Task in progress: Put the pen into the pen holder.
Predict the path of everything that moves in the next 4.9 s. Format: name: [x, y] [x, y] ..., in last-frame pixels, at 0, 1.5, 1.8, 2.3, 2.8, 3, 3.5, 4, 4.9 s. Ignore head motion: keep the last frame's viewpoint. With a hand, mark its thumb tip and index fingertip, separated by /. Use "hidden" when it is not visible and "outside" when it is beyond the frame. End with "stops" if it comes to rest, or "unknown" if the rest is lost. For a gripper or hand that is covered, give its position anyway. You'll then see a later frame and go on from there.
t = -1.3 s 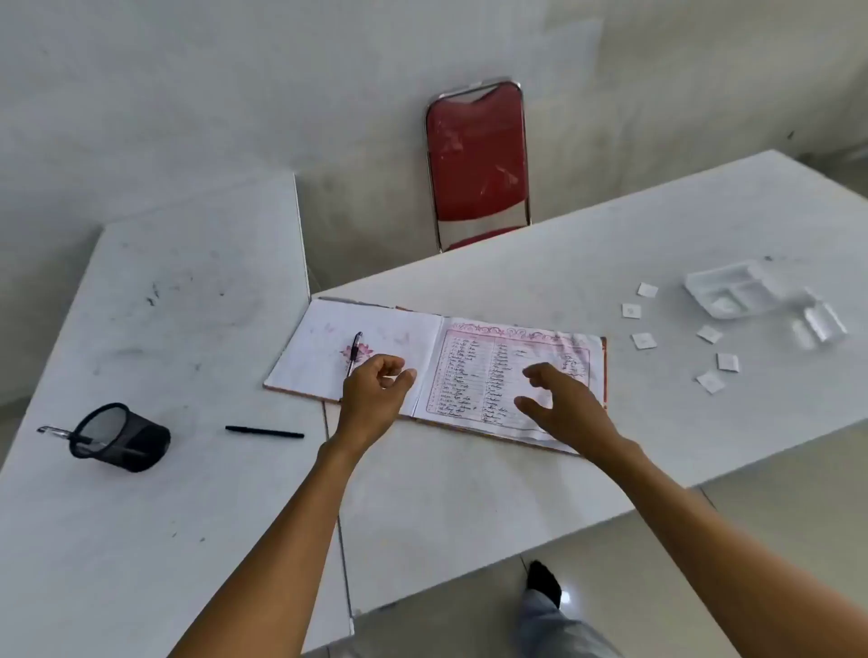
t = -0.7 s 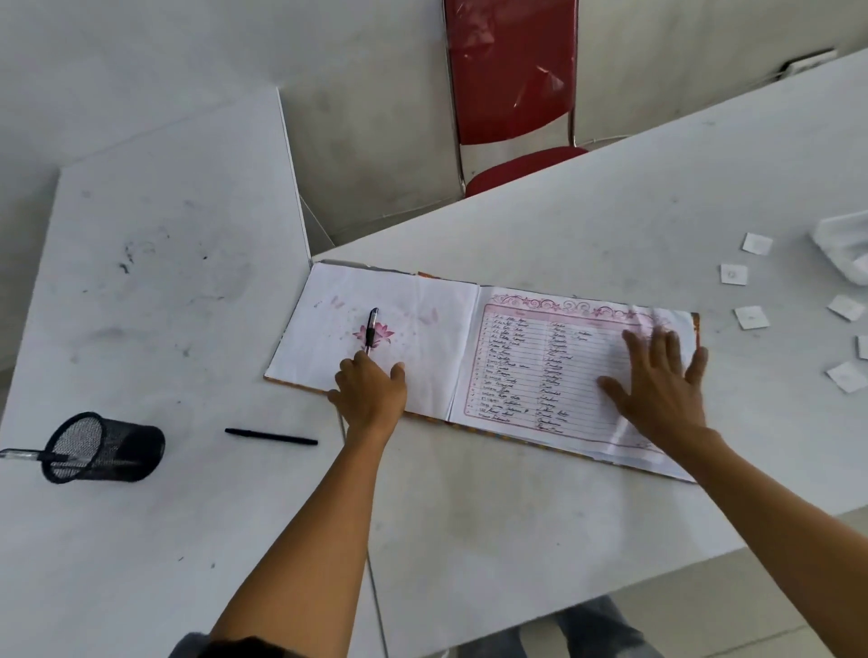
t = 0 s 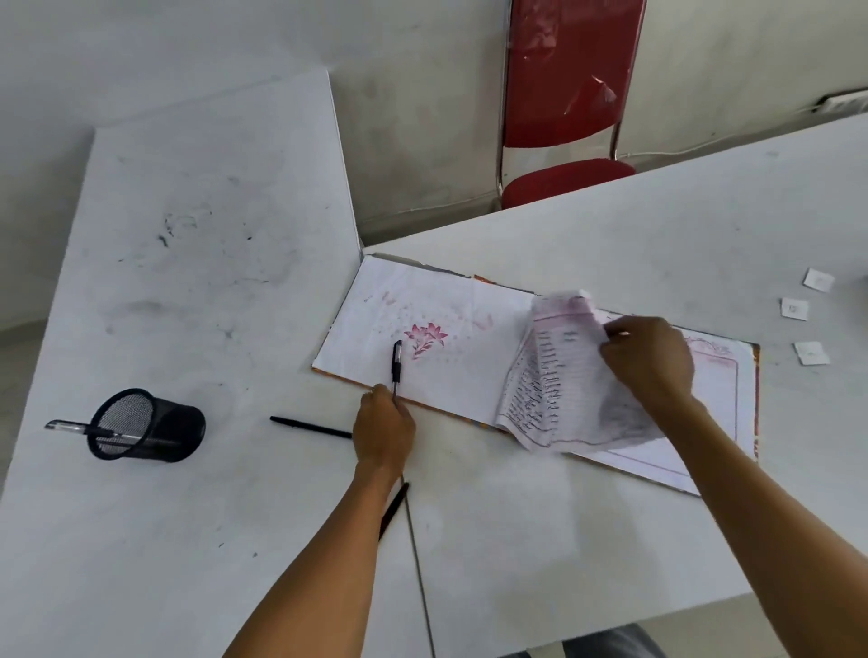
clear and black gel pen: [396, 373] [352, 522] stops
left hand: [393, 400]/[390, 403] [385, 338]/[356, 310] [429, 309]/[420, 277] [429, 288]/[407, 254] [407, 310]/[379, 285] [401, 327]/[368, 306] [409, 340]/[369, 320] [406, 353]/[367, 335] [462, 389]/[429, 351]
right hand: [615, 348]/[598, 332] [493, 362]/[506, 335] [485, 364]/[500, 333] [498, 365]/[520, 327] [512, 362]/[519, 319] [516, 359]/[516, 317] [522, 361]/[517, 315] [527, 366]/[524, 329] [522, 345]/[526, 298]

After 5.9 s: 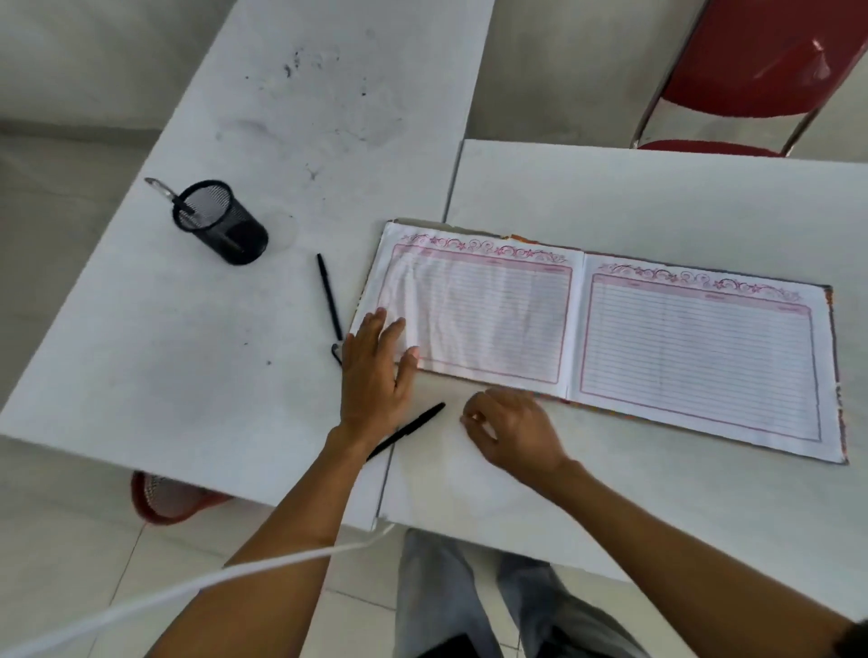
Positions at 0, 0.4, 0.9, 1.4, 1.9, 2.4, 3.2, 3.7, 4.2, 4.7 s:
clear and black gel pen: [338, 354] [338, 354] [330, 382] [253, 283] [220, 230] [104, 150] [149, 194] hidden hidden hidden
black pen: [330, 297] [330, 297] [330, 297] [330, 297] [313, 259] [189, 111] hidden hidden hidden hidden
black pen: [404, 431] [399, 445] [407, 315] [342, 292] [304, 249] [187, 105] hidden hidden hidden hidden
black mesh pen holder: [221, 222] [221, 222] [221, 222] [221, 222] [221, 222] [221, 222] [221, 222] [218, 229] [294, 200] [313, 193]
left hand: [412, 347]/[402, 323] [343, 396]/[331, 416] [338, 389]/[338, 408] [261, 288]/[263, 312] [222, 238]/[222, 235] [112, 146]/[98, 148] [150, 184]/[121, 170] [209, 217]/[144, 180] [291, 185]/[233, 150] [317, 179]/[224, 129]
right hand: [465, 414]/[472, 413] [407, 413]/[419, 435] [383, 314]/[392, 334] [312, 303]/[331, 305] [290, 252]/[297, 251] [154, 111]/[142, 106] [140, 167]/[155, 150] [232, 176]/[243, 169] [353, 202]/[364, 192] [410, 229]/[424, 218]

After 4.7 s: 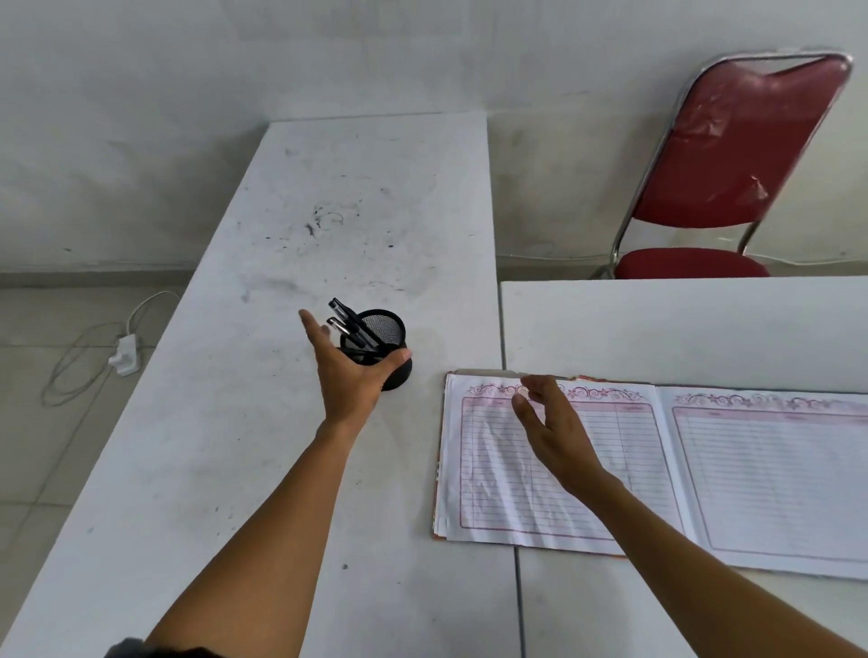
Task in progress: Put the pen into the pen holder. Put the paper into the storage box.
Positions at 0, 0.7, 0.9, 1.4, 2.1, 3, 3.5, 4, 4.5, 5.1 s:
left hand: [409, 350]/[306, 310] [605, 433]/[516, 372] [778, 502]/[701, 440] outside outside outside outside outside outside outside
right hand: [518, 395]/[520, 377] [736, 509]/[742, 474] outside outside outside outside outside outside outside outside

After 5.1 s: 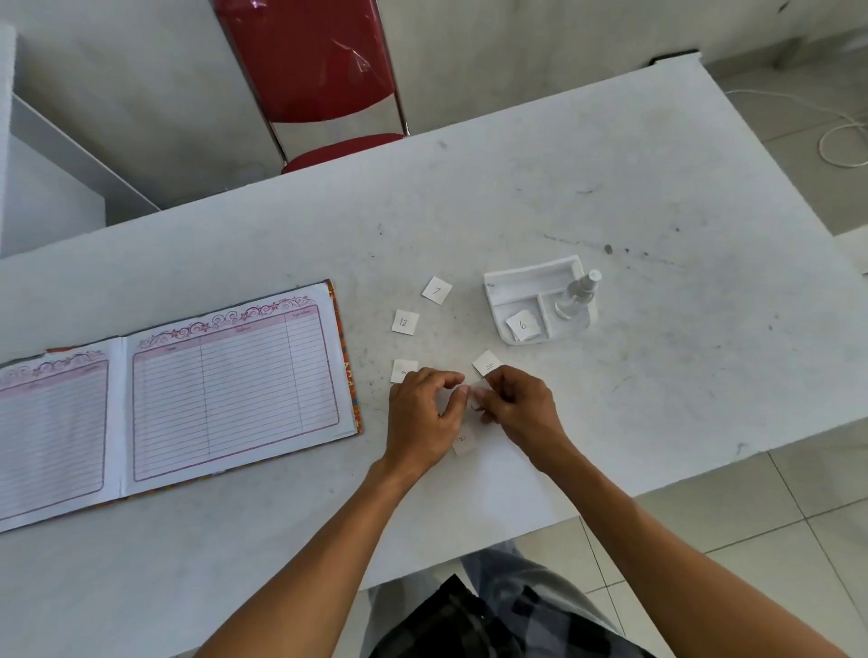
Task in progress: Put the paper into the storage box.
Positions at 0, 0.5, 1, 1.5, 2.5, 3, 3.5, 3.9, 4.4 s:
small numbered paper square: [477, 396] [474, 392] [445, 384] [443, 384] [413, 367] [386, 363] [373, 359] [374, 363] [375, 354]
small numbered paper square: [464, 442] [464, 442] [464, 442] [464, 396] hidden hidden hidden hidden hidden
small numbered paper square: [486, 362] [486, 362] [486, 362] [486, 362] [487, 365] [410, 364] hidden hidden hidden
left hand: [466, 387]/[462, 375] [466, 392]/[460, 379] [444, 382]/[438, 380] [439, 377]/[440, 372] [406, 363]/[406, 345] [386, 359]/[384, 348] [369, 363]/[369, 344] [369, 367]/[371, 351] [373, 352]/[374, 341]
right hand: [474, 390]/[481, 395] [477, 383]/[477, 388] [457, 420]/[463, 403] [472, 387]/[465, 387] [475, 364]/[497, 358] [418, 357]/[418, 351] [412, 358]/[418, 341] [402, 357]/[405, 356] [398, 332]/[389, 325]

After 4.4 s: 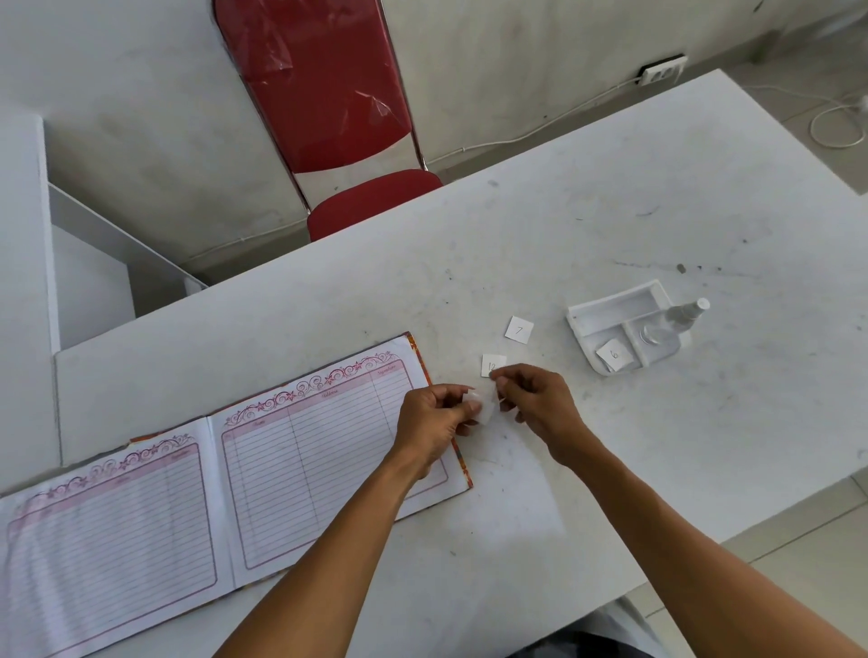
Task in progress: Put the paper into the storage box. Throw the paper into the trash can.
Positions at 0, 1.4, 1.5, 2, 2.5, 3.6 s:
small numbered paper square: [477, 406] [464, 427] [465, 439] [415, 593] outside outside
left hand: [479, 405]/[473, 393] [462, 432]/[461, 420] [465, 444]/[461, 431] [420, 597]/[406, 587] outside outside
right hand: [501, 382]/[490, 376] [485, 418]/[470, 419] [488, 429]/[472, 429] [447, 557]/[446, 530] outside outside

